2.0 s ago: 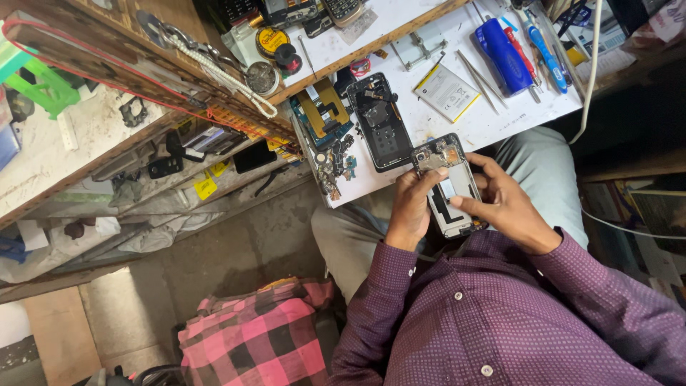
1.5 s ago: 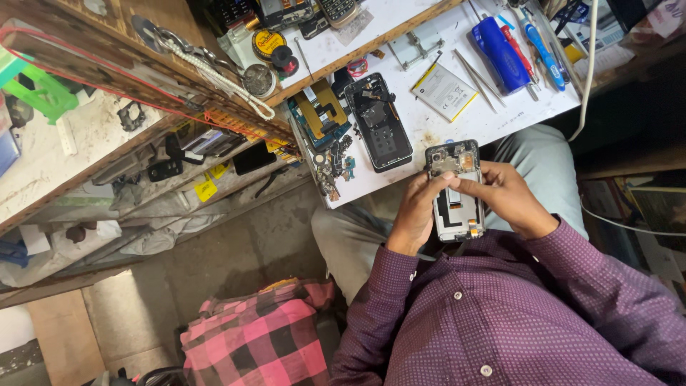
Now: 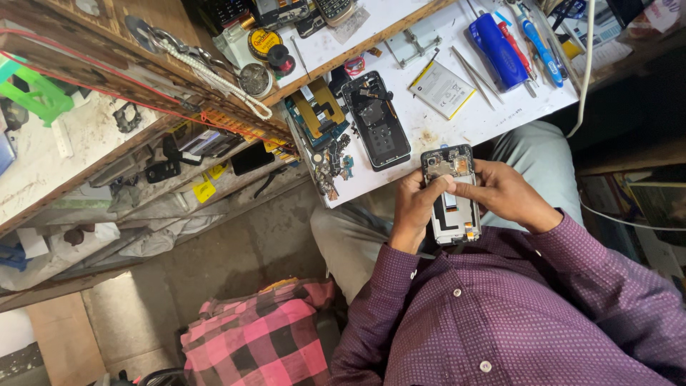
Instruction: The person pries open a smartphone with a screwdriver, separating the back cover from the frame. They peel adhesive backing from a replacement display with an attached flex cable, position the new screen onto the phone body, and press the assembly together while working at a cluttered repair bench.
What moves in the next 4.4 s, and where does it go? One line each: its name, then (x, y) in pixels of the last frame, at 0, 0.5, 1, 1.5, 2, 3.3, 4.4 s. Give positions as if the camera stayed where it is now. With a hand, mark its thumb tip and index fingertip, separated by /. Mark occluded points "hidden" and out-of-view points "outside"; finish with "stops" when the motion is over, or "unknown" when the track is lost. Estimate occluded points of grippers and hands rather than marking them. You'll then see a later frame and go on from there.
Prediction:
opened smartphone body with exposed silver frame: (451, 195) (447, 187) (433, 173) (453, 171) (499, 206) (520, 229) (517, 230)
left hand: (447, 179)/(451, 176) (434, 171)/(437, 163) (410, 164)/(404, 149) (410, 191)/(419, 172) (474, 190)/(472, 165) (495, 198)/(499, 192) (494, 195)/(492, 183)
right hand: (446, 184)/(446, 184) (442, 184)/(440, 177) (450, 198)/(453, 157) (478, 148)/(484, 118) (499, 177)/(491, 156) (528, 203)/(525, 184) (521, 205)/(516, 186)

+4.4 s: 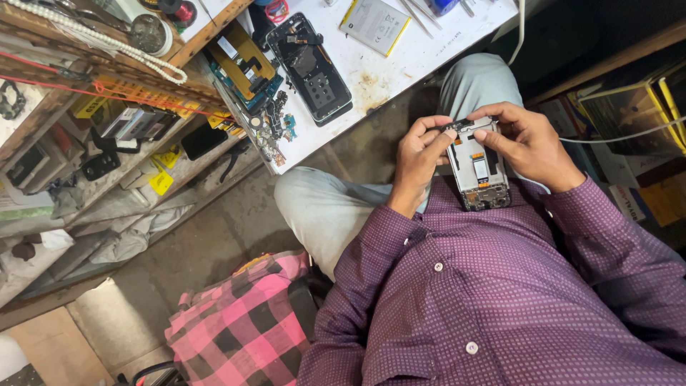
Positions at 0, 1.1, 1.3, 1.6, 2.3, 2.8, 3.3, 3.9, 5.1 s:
left hand: (452, 131)/(449, 120) (452, 128)/(455, 117) (453, 127)/(456, 116) (451, 129)/(452, 118) (446, 132)/(455, 121) (446, 132)/(456, 121) (450, 135)/(453, 124) (458, 143)/(456, 141) (455, 142)/(454, 143)
right hand: (479, 136)/(472, 118) (476, 138)/(470, 120) (476, 138)/(469, 120) (474, 140)/(467, 123) (473, 137)/(459, 131) (476, 138)/(463, 127) (477, 139)/(464, 130) (481, 135)/(472, 128) (470, 150)/(471, 135)

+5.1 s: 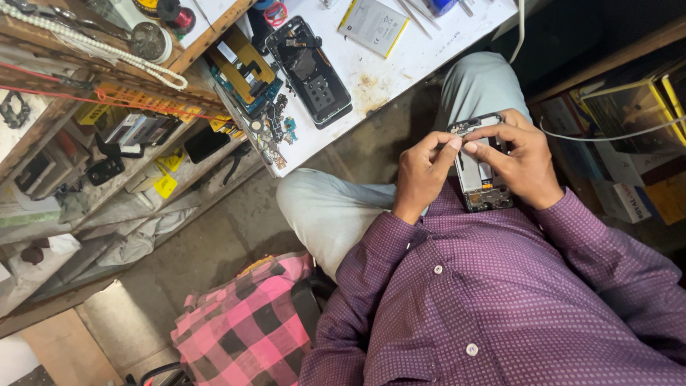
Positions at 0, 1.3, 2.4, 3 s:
left hand: (456, 142)/(455, 143) (453, 135)/(454, 122) stops

